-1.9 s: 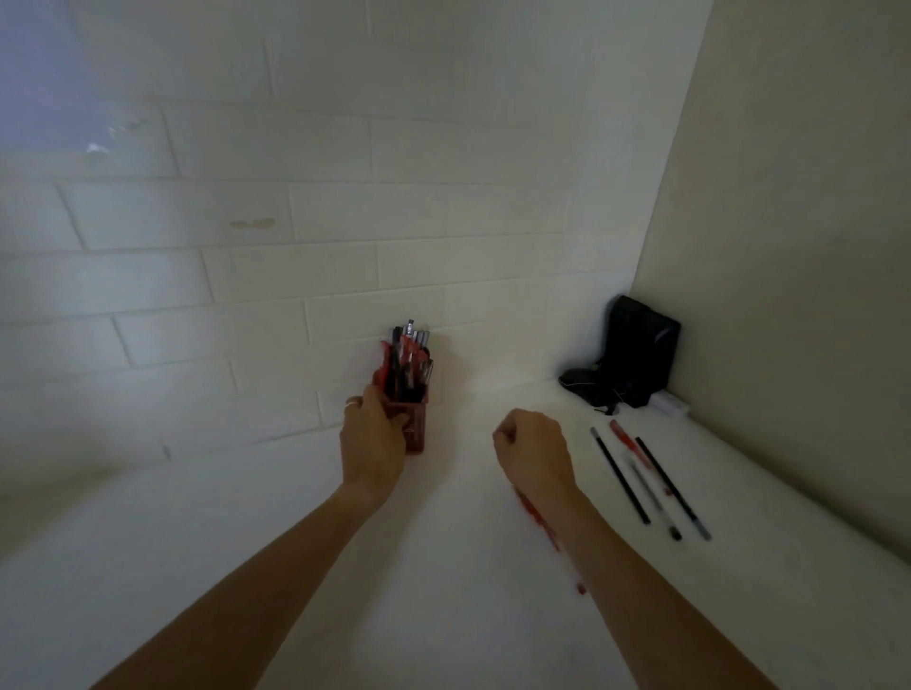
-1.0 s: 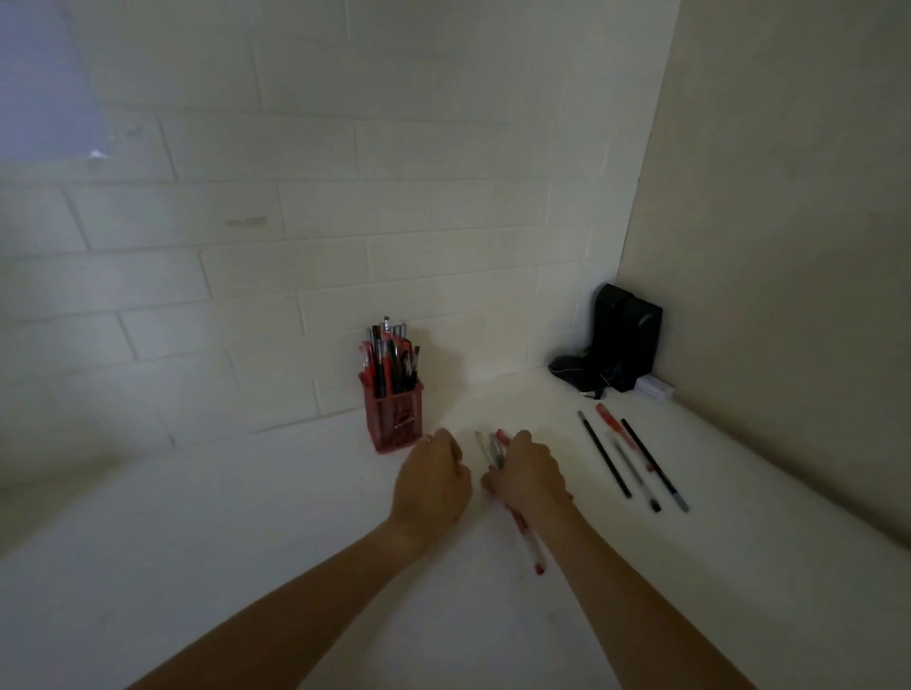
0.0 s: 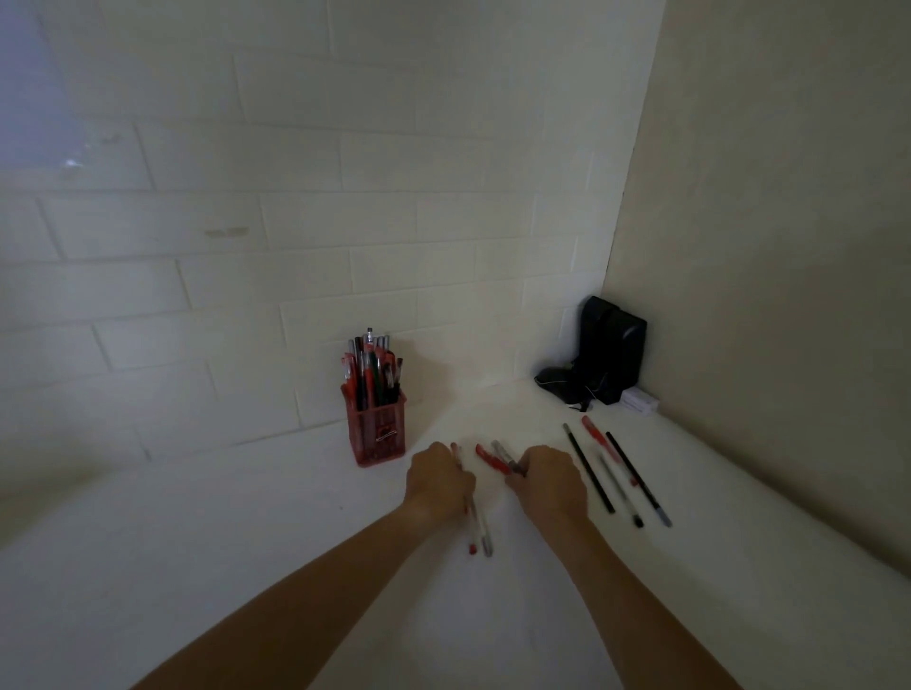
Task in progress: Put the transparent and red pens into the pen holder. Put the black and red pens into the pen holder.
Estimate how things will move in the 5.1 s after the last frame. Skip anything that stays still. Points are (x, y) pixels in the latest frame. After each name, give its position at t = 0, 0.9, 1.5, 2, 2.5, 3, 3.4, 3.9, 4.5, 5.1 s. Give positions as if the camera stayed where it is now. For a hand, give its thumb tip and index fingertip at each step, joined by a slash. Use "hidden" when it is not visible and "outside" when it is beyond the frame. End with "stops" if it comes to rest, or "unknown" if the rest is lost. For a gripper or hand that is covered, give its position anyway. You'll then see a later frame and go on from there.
pair of red and clear pens: (471, 505) (438, 472) (287, 335) (350, 369) hidden hidden hidden hidden hidden hidden
clear pen with black grip: (514, 464) (476, 413) (393, 372) (395, 379) hidden hidden hidden hidden hidden hidden
red-capped gel pen: (501, 467) (466, 469) (466, 469) (466, 469) (466, 469) (466, 469) (466, 469) (466, 469) (488, 526) (539, 511)
transparent pen with black end: (619, 488) (619, 488) (619, 488) (619, 488) (619, 488) (619, 488) (619, 488) (619, 488) (619, 488) (603, 498)
left hand: (463, 477)/(454, 481) (448, 452)/(440, 461) (304, 338)/(300, 333) (364, 379)/(362, 378) (366, 393)/(352, 395) (418, 367)/(333, 326) (409, 369)/(376, 365) (414, 380)/(371, 365) (391, 379)/(332, 353) (507, 469)/(515, 461)
right hand: (508, 470)/(522, 473) (473, 418)/(471, 435) (387, 385)/(393, 378) (390, 391)/(406, 389) (398, 388)/(411, 393) (374, 425)/(383, 392) (361, 427)/(392, 407) (358, 429)/(393, 398) (489, 463)/(513, 429) (582, 449)/(585, 433)

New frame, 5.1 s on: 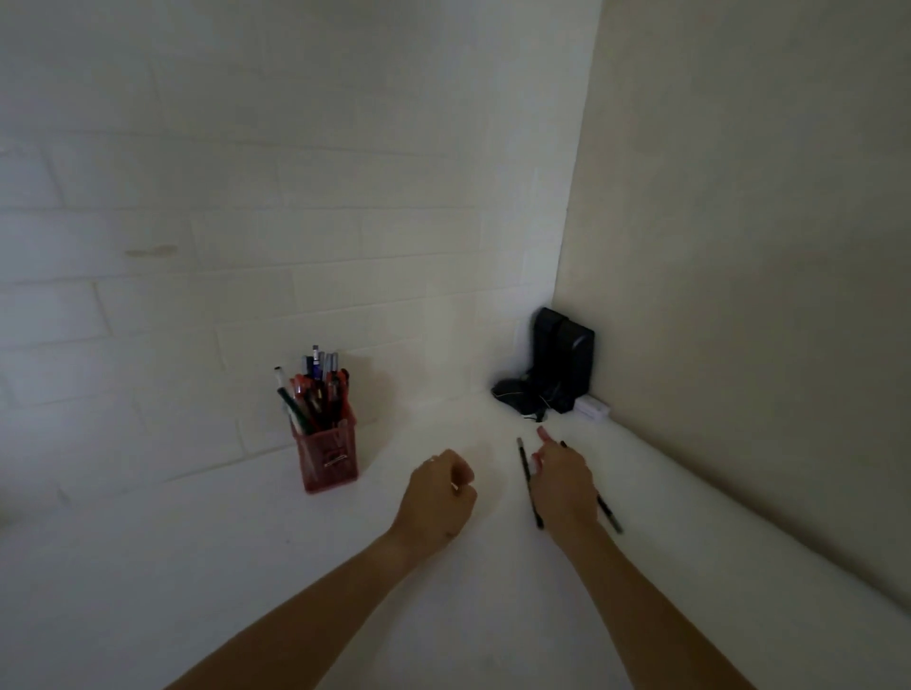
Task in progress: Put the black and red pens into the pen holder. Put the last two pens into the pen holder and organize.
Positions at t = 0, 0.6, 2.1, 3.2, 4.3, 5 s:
red-capped gel pen: (495, 531) (541, 512) (324, 373) hidden hidden hidden
black pencil: (530, 484) (494, 481) (311, 381) hidden hidden hidden
transparent pen with black end: (556, 507) (545, 520) (326, 373) hidden hidden hidden
red-capped gel pen: (545, 437) (545, 437) (545, 437) (545, 437) (543, 467) (401, 357)
black pencil with silver end: (601, 502) (601, 502) (601, 502) (601, 502) hidden (361, 383)
left hand: (462, 487)/(470, 479) (496, 491)/(483, 476) (331, 396)/(329, 381) (386, 406)/(380, 366) (510, 476)/(511, 479) (357, 364)/(362, 367)
right hand: (537, 461)/(540, 444) (525, 473)/(538, 485) (339, 386)/(332, 380) (461, 426)/(457, 422) (546, 520)/(553, 513) (404, 405)/(401, 400)

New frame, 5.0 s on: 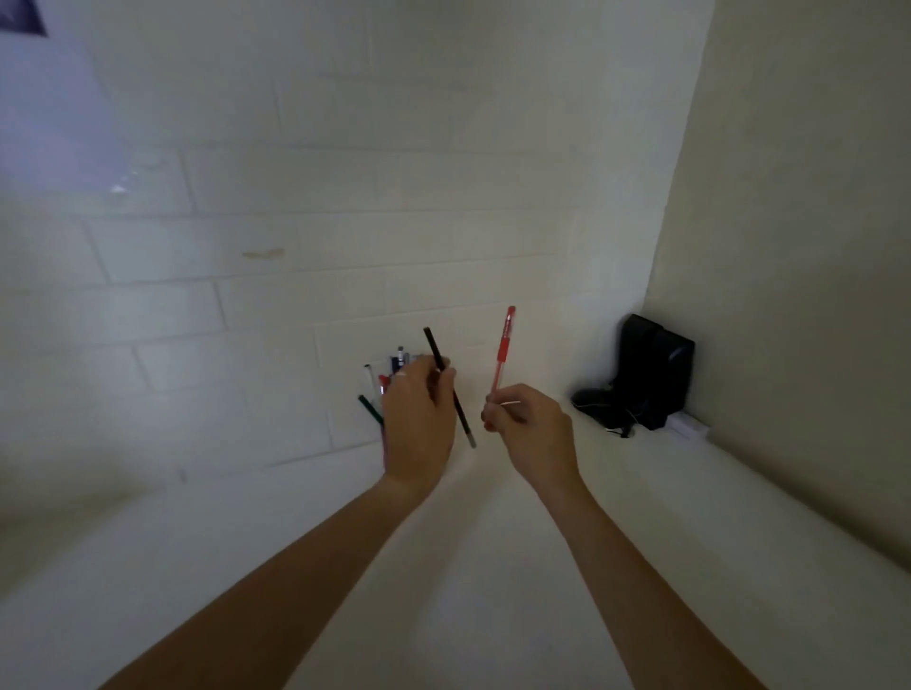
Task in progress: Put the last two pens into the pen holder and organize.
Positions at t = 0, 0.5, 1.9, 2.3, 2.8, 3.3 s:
red-capped gel pen: (500, 364) (423, 380) hidden hidden hidden hidden
black pencil with silver end: (450, 387) (400, 375) hidden hidden hidden hidden
left hand: (447, 367)/(451, 371) (409, 388)/(403, 380) (440, 376)/(371, 329) (443, 395)/(375, 336) (440, 402)/(403, 382) (447, 410)/(394, 372)
right hand: (490, 412)/(488, 406) (430, 419)/(427, 423) (392, 437)/(423, 380) (388, 427)/(400, 398) (397, 399)/(393, 389) (394, 425)/(405, 380)

